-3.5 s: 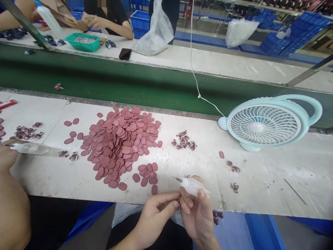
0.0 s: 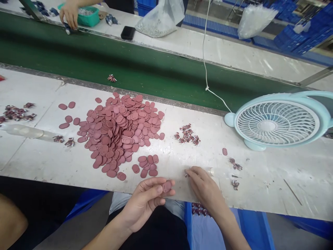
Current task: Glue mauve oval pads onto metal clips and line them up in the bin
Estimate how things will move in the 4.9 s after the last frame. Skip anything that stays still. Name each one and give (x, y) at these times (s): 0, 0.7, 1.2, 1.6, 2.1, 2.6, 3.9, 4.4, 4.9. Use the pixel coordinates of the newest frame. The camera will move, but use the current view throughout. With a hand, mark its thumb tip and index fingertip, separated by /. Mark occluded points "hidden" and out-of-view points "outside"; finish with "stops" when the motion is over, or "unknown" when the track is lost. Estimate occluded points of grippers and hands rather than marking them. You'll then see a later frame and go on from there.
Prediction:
mauve oval pad: (166, 187) (172, 192) (173, 193) (174, 190) (227, 208) (219, 220) hidden hidden hidden
metal clip with mauve trim: (187, 174) (179, 192) (179, 192) (180, 188) (235, 212) (221, 224) hidden hidden hidden
small bunch of metal clips: (112, 78) (112, 78) (112, 78) (112, 78) (112, 78) (112, 78) (112, 78) (178, 89) (188, 121)
left hand: (163, 187)/(166, 182) (171, 197)/(171, 191) (172, 196)/(171, 201) (174, 192)/(174, 196) (160, 162)/(160, 158) (172, 164)/(167, 160) (166, 187)/(169, 184) unknown
right hand: (193, 178)/(183, 171) (178, 197)/(173, 189) (178, 197)/(173, 193) (179, 193)/(176, 189) (236, 214)/(233, 209) (219, 219)/(219, 219) (184, 150)/(181, 148) (173, 93)/(176, 89) (187, 124)/(188, 118)

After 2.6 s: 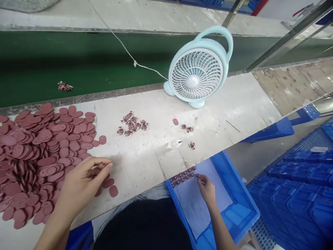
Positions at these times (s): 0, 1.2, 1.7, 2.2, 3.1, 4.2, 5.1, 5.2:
clear glue bottle: (173, 145) (173, 145) hidden hidden hidden (154, 175) (158, 188) (156, 189)
mauve oval pad: hidden hidden hidden (86, 209) (104, 195) (127, 190) (119, 198) (119, 198)
small bunch of metal clips: (65, 86) (65, 86) (120, 86) (137, 111) (127, 116) stops
left hand: (114, 167)/(110, 165) (105, 198)/(118, 188) unknown
right hand: (198, 176)/(199, 175) (107, 149)/(107, 148) (88, 85)/(91, 79) (122, 114)/(121, 108) (179, 144)/(170, 140) (149, 175)/(142, 172) (134, 199)/(136, 180) (131, 200)/(133, 180)

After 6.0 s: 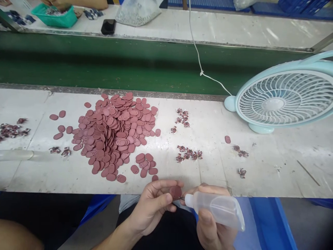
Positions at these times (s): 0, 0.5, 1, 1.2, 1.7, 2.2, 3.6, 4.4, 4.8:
clear glue bottle: (216, 208) (226, 167) (220, 159) stops
mauve oval pad: (175, 192) (173, 188) (169, 185) (168, 186) (167, 185) (166, 182) (174, 191) stops
metal clip with mauve trim: (199, 154) (199, 154) (199, 154) (201, 160) (209, 175) (210, 179) (179, 189) stops
left hand: (173, 195)/(176, 183) (171, 191)/(174, 181) (167, 187)/(170, 178) (167, 188)/(169, 179) (164, 186)/(169, 178) (165, 184)/(168, 176) (172, 197)/(172, 185) (174, 198)/(173, 199) (172, 196)/(173, 199)
right hand: (196, 210)/(200, 189) (237, 160)/(229, 152) (201, 162)/(193, 153) (204, 163)/(199, 156) (205, 175)/(203, 175) (199, 168)/(198, 169) (180, 193)/(176, 191) (178, 194)/(177, 193) (177, 191)/(177, 192)

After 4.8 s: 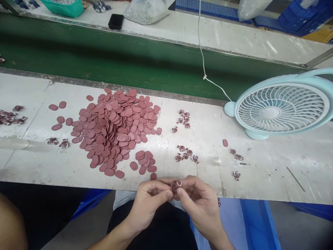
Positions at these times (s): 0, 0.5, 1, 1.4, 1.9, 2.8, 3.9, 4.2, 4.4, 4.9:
mauve oval pad: (174, 187) (181, 183) (260, 214) (226, 204) hidden hidden (209, 209) (184, 197) (177, 192) (166, 181)
metal clip with mauve trim: (178, 185) (188, 183) (270, 220) (229, 209) (233, 221) hidden hidden (229, 221) stops
mauve oval pad: hidden hidden (148, 155) (155, 161) (152, 168) (156, 169) (166, 166) stops
left hand: (172, 193)/(172, 195) (173, 191)/(176, 181) (154, 156)/(152, 153) (162, 163)/(162, 158) (160, 173)/(160, 163) (162, 178)/(164, 166) (172, 186)/(180, 178) (181, 198)/(182, 191) (177, 194)/(175, 193) (163, 180)/(166, 175)
right hand: (177, 188)/(177, 189) (191, 183)/(188, 180) (270, 219)/(266, 217) (224, 200)/(225, 199) (227, 214)/(229, 214) (221, 205)/(222, 200) (214, 203)/(207, 201) (189, 191)/(183, 188) (181, 189)/(174, 183) (199, 162)/(193, 156)

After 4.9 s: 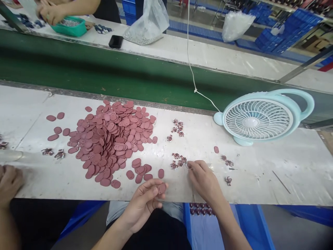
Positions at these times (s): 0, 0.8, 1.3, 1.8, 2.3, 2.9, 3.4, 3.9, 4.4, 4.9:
mauve oval pad: (162, 188) (164, 190) (166, 191) (168, 195) (170, 195) (172, 195) (176, 191) (252, 214) (221, 211) (220, 210)
metal clip with mauve trim: (188, 165) (189, 173) (188, 190) (173, 192) (174, 192) (175, 191) (180, 188) (258, 220) (223, 214) (222, 214)
mauve oval pad: (161, 174) (161, 174) (161, 174) (161, 174) (161, 174) (161, 174) (161, 174) (162, 172) (163, 182) (160, 181)
left hand: (159, 188)/(161, 182) (162, 193)/(163, 185) (165, 194)/(165, 186) (168, 200)/(167, 197) (170, 198)/(171, 203) (172, 197)/(172, 201) (168, 195)/(170, 191) (163, 180)/(168, 177) (164, 187)/(166, 182) (160, 185)/(162, 178)
right hand: (192, 169)/(187, 163) (189, 175)/(188, 170) (186, 193)/(185, 188) (174, 197)/(171, 191) (174, 197)/(172, 193) (176, 197)/(176, 193) (183, 191)/(181, 185) (259, 220)/(258, 217) (219, 207)/(220, 206) (217, 206)/(220, 205)

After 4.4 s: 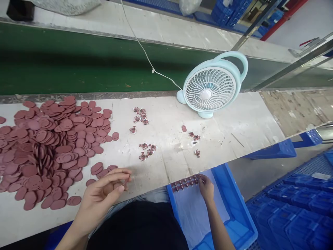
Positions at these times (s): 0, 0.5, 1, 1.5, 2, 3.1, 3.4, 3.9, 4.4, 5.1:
clear glue bottle: (182, 146) (182, 146) (182, 146) (182, 146) (182, 146) (173, 186) (173, 187) (169, 189) (179, 162) (158, 155)
mauve oval pad: (126, 178) (124, 179) (115, 181) (104, 185) (122, 187) (130, 193) (130, 192) (130, 193) (128, 190) (100, 185)
left hand: (125, 185)/(128, 178) (121, 184)/(124, 176) (110, 184)/(113, 176) (100, 187)/(104, 180) (118, 187)/(123, 180) (124, 196)/(132, 184) (125, 196)/(132, 183) (124, 196)/(132, 184) (123, 193)/(129, 181) (92, 187)/(103, 177)
right hand: (198, 176)/(199, 175) (197, 176)/(199, 174) (204, 189)/(206, 188) (197, 192)/(202, 195) (179, 156)/(173, 154) (151, 192)/(156, 178) (150, 192)/(155, 178) (153, 192)/(157, 178) (182, 157)/(174, 154) (99, 105)/(105, 111)

